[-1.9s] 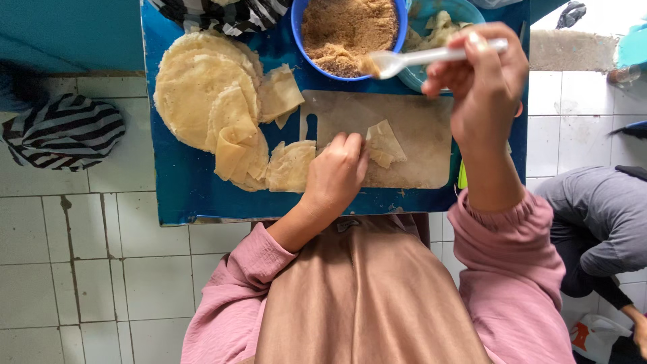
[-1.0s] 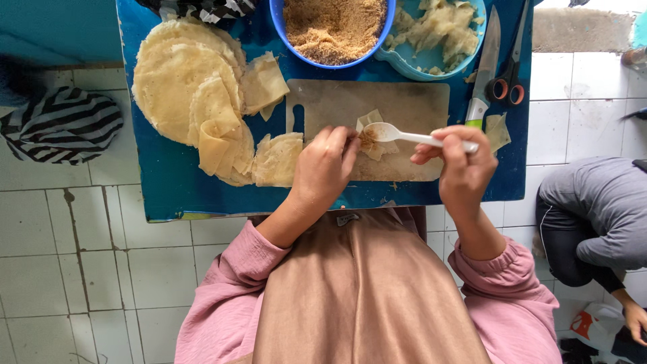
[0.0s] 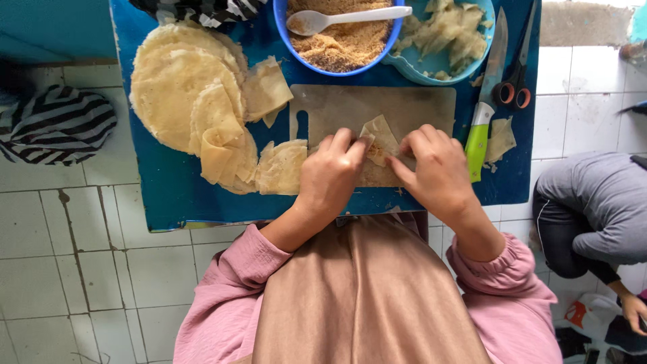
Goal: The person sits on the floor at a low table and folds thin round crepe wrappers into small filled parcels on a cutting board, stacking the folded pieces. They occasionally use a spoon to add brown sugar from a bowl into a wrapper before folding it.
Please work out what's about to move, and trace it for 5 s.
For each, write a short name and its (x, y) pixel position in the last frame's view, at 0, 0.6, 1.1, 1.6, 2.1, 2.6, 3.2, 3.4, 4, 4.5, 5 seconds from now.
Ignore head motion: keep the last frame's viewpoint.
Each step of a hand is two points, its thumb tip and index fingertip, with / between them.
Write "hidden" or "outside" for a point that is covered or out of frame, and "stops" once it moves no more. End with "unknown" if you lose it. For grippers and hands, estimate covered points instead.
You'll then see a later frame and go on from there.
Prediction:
small crepe wrapper parcel: (379, 140) (371, 136) (367, 134) (369, 129) (370, 127) (373, 122) (374, 118) (370, 116) (376, 99) hidden hidden
left hand: (357, 155)/(366, 139) (359, 149)/(359, 136) (344, 165)/(354, 144) (357, 133)/(350, 127) (347, 146)/(351, 138) (362, 127)/(352, 119) (348, 138)/(353, 123) (347, 133)/(356, 105) (320, 143)/(309, 94) (294, 146)/(279, 111) (261, 150)/(259, 134)
right hand: (391, 160)/(405, 153) (381, 147)/(385, 138) (374, 163)/(370, 148) (365, 148)/(369, 142) (369, 151)/(370, 142) (373, 134)/(375, 127) (374, 126)/(379, 117) (378, 129)/(376, 112) (383, 107)/(385, 97) (492, 38)/(490, 34) (357, 150)/(349, 140)

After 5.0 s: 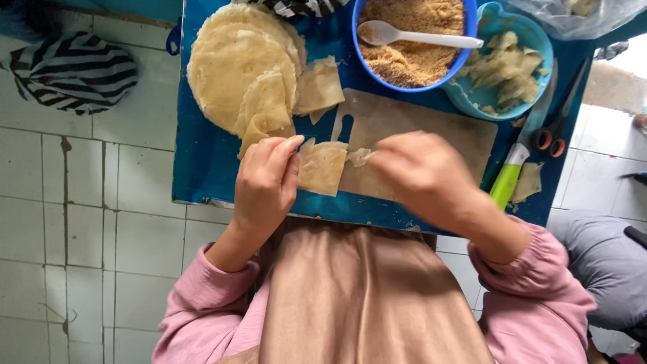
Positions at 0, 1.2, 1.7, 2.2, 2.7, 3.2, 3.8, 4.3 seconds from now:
triangular crepe wrapper parcel: (322, 167) (392, 168) (446, 164) stops
torn crepe scrap: (528, 181) (528, 181) (528, 181) (495, 195) (507, 201) (508, 201) (473, 208) (452, 197)
left hand: (297, 154)/(299, 139) (375, 168)/(368, 138) (387, 158)/(389, 126) (392, 166)/(391, 144) (460, 208)/(471, 202) (479, 192)/(480, 183) (459, 182)/(467, 177) (443, 200)/(455, 174)
right hand: (389, 172)/(384, 162) (389, 174)/(390, 163) (422, 160)/(432, 147) (490, 193)/(494, 192) (514, 202)/(520, 194) (525, 210)/(536, 201) (486, 215)/(501, 197) (456, 204)/(462, 198)

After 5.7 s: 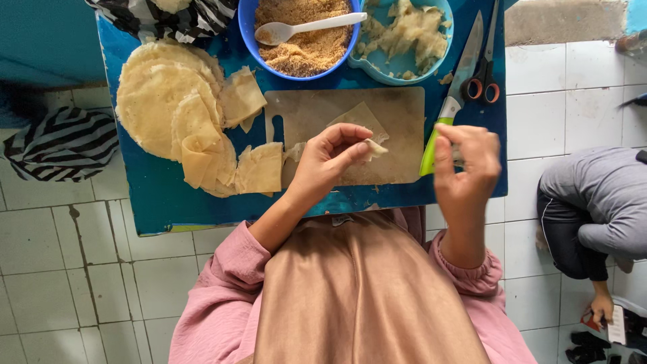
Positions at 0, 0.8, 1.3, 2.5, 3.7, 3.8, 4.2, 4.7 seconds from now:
white plastic spoon: (308, 26) (308, 26) (308, 26) (308, 26) (308, 26) (308, 26) (308, 26) outside
torn crepe scrap: (373, 149) (364, 129) hidden hidden hidden hidden hidden hidden
left hand: (364, 147)/(368, 135) (351, 124)/(349, 116) (355, 128)/(341, 108) (364, 125)/(345, 100) (367, 127)/(351, 105) (368, 123)/(350, 103) (366, 115)/(350, 93) (366, 111)/(347, 95)
right hand: (440, 135)/(441, 127) (376, 125)/(381, 122) (441, 78)/(434, 35) (430, 69)/(425, 60) (428, 115)/(401, 88) (434, 89)/(413, 62) (440, 57)/(442, 55) outside

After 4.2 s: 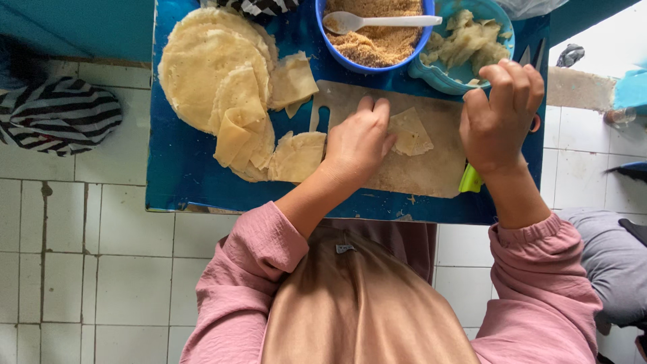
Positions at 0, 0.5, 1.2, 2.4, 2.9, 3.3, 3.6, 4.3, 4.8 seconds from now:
white plastic spoon: (380, 21) (384, 11) (382, 1) (440, 162) (484, 114) (417, 67) (379, 41) stops
triangular crepe wrapper parcel: (409, 132) (409, 132) (409, 132) (409, 132) (413, 140) (412, 143) (411, 141) (402, 150) (401, 140)
left hand: (393, 139)/(381, 116) (393, 136)/(377, 117) (390, 136)/(379, 124) (381, 133)/(372, 130) (387, 131)/(380, 131) (386, 138)/(382, 135) (393, 141)/(385, 140) (385, 151)/(386, 141) (369, 164)/(379, 149)
right hand: (471, 97)/(475, 95) outside outside (450, 179)/(446, 171) (525, 120)/(496, 110) unknown

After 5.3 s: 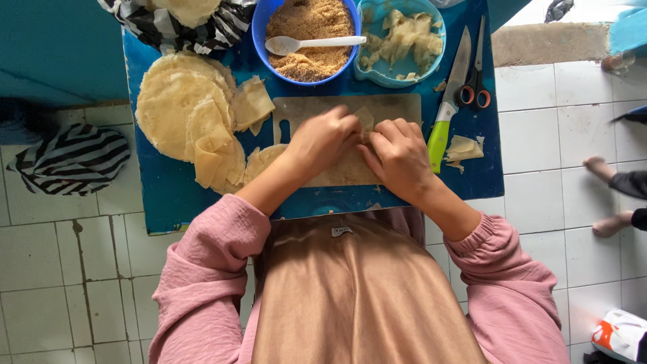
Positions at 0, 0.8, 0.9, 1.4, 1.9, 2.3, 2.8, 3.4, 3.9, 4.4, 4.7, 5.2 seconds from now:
triangular crepe wrapper parcel: (364, 125) (365, 123) (365, 123) (363, 120) (365, 126) (364, 122) (365, 111) (374, 86) hidden hidden hidden hidden
triangular crepe wrapper: hidden hidden hidden hidden hidden hidden hidden hidden hidden hidden (269, 110) (318, 140)
left hand: (356, 136)/(351, 130) (359, 126)/(355, 122) (357, 131)/(355, 125) (359, 126)/(356, 116) (352, 131)/(351, 126) (347, 130)/(350, 123) (345, 123)/(357, 87) (269, 166)/(255, 133) (228, 164)/(209, 154) (233, 156)/(198, 132) (234, 149)/(216, 131) (308, 148)/(321, 130)
right hand: (366, 146)/(372, 141) (369, 129)/(372, 125) (370, 127)/(374, 124) (368, 134)/(370, 125) (369, 139)/(369, 126) (375, 130)/(371, 121) (374, 122)/(369, 101) (387, 90)/(386, 82) outside (245, 128)/(229, 119) (294, 105)/(295, 96) (357, 154)/(353, 141)

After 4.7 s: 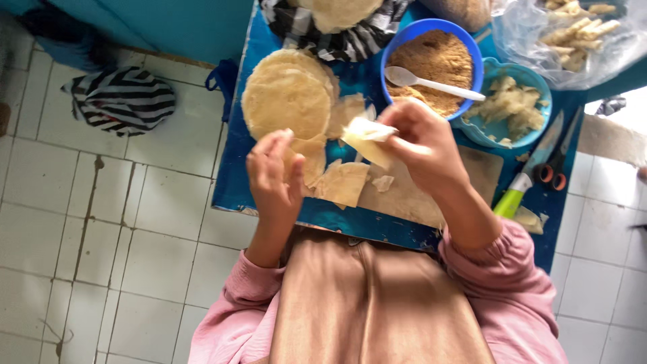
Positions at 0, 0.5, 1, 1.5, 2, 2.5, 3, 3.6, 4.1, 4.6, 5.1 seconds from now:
triangular crepe wrapper: (367, 140) (393, 177) (407, 188) (409, 191) (411, 193) (403, 178) (408, 171) (415, 161) stops
folded crepe wrapper pieces: hidden hidden hidden hidden hidden hidden hidden (342, 160) (383, 189) (400, 203) (389, 197)
left hand: (308, 158)/(298, 137) (370, 176)/(386, 163) (392, 202)/(401, 172) (390, 202)/(400, 179) (386, 200)/(397, 194) (391, 178)/(386, 173) (338, 163)/(332, 159) (317, 148)/(356, 141) (374, 190)/(393, 170) (390, 210)/(408, 184) (374, 195)/(397, 176)
right hand: (379, 137)/(382, 129) (419, 199)/(420, 187) (406, 196)/(406, 189) (422, 191)/(416, 191) (400, 218)/(405, 210) (408, 172)/(411, 170) (373, 159)/(372, 147) (369, 179)/(355, 167) (390, 198)/(397, 192) (406, 210)/(416, 205) (499, 191)/(504, 194)

